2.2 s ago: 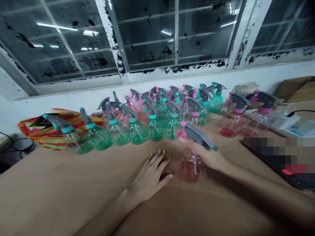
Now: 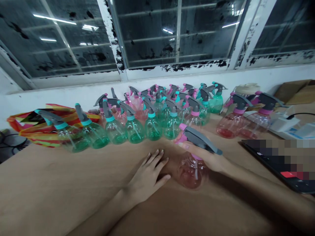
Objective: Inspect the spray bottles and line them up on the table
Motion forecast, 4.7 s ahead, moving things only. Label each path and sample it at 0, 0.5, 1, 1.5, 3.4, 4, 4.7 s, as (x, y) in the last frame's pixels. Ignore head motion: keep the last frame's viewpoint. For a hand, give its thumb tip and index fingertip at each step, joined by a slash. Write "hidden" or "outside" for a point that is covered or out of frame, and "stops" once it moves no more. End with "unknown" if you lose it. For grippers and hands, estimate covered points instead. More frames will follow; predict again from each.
pink spray bottle with grey head: (193, 163) (192, 163) (193, 164) (192, 164) hidden (213, 123) (214, 123)
pink spray bottle with grey head: (232, 120) (232, 120) (232, 120) (232, 120) (232, 120) (232, 120) (242, 120)
right hand: (182, 145)/(182, 145) (182, 146)/(178, 141) (181, 144)/(183, 148) (182, 147)/(178, 141) unknown

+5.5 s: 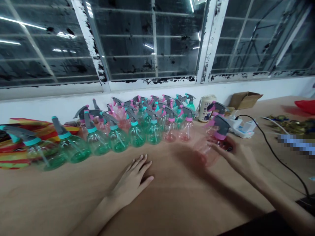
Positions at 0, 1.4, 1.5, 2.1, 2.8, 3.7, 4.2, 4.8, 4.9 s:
pink spray bottle with grey head: (213, 144) (167, 164) (166, 162) (163, 160) stops
right hand: (211, 145)/(216, 144) (157, 151)/(156, 145) (156, 149)/(156, 146) (156, 146)/(155, 145) (156, 145)/(154, 143) (151, 146)/(148, 143) (151, 146)/(152, 146) (155, 146)/(153, 145) (154, 146)/(151, 143)

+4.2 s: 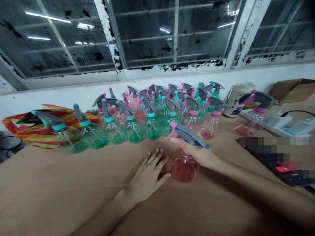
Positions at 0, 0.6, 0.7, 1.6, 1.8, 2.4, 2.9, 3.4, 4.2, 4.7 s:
pink spray bottle with grey head: (185, 158) (187, 158) (187, 158) (187, 158) (187, 158) (187, 158) (189, 160) (188, 158) (243, 140) (231, 116)
right hand: (172, 141)/(171, 140) (175, 141)/(172, 139) (175, 141)/(171, 137) (175, 139)/(176, 142) (175, 139)/(173, 140) (174, 141)/(172, 139) (177, 140)/(177, 143) (182, 150)/(181, 141) (250, 135)/(245, 129) (232, 108)/(233, 108)

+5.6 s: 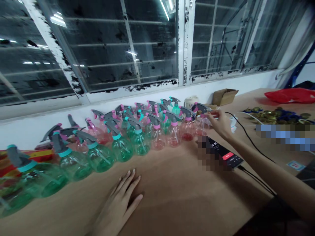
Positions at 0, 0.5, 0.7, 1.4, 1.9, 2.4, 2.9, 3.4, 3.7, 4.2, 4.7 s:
pink spray bottle with grey head: (202, 121) (201, 121) (212, 120) (128, 193) (117, 199) (112, 190) (124, 181) (123, 184) (123, 184) (125, 186) (127, 187)
left hand: (139, 198)/(140, 177) (141, 199)/(140, 178) (142, 198)/(140, 179) (145, 200)/(142, 182) stops
right hand: (205, 114)/(208, 114) (202, 112)/(206, 114) (210, 109)/(214, 109) (147, 159)/(148, 154) (146, 156)/(145, 140) (131, 162)/(130, 160) (130, 164)/(134, 166) (130, 168)/(126, 162) (130, 166)/(127, 161) (131, 168)/(132, 170) (130, 170)/(126, 169)

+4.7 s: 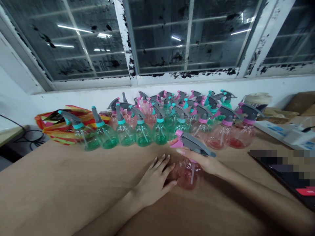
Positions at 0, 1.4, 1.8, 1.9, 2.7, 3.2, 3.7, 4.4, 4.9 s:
pink spray bottle with grey head: (190, 166) (188, 164) (189, 165) (189, 164) (188, 164) (190, 166) (192, 167) (258, 143) (262, 136)
left hand: (177, 183)/(174, 166) (177, 183)/(175, 166) (177, 183)/(175, 166) (177, 183)/(174, 166) (177, 183)/(174, 166) (177, 183)/(174, 166) (177, 183)/(174, 164) (172, 176)/(172, 159) (168, 172)/(175, 157)
right hand: (179, 151)/(173, 148) (179, 148)/(177, 146) (178, 147)/(183, 150) (178, 148)/(183, 150) (179, 148)/(179, 148) (178, 149)/(184, 154) (180, 166)/(182, 155) (277, 139)/(271, 135) unknown

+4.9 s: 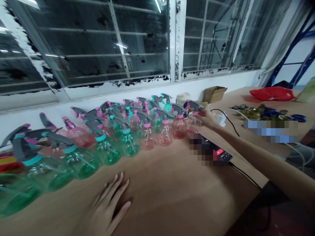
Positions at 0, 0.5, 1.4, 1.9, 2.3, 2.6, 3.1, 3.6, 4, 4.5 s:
green spray bottle with grey head: (10, 190) (10, 190) outside outside outside outside (98, 223) (153, 194) (144, 191) (144, 192)
left hand: (124, 201)/(127, 180) (130, 206)/(130, 183) (125, 229)/(129, 204) outside outside outside outside (159, 233)/(144, 184) (140, 220)/(135, 183) (133, 212)/(130, 183)

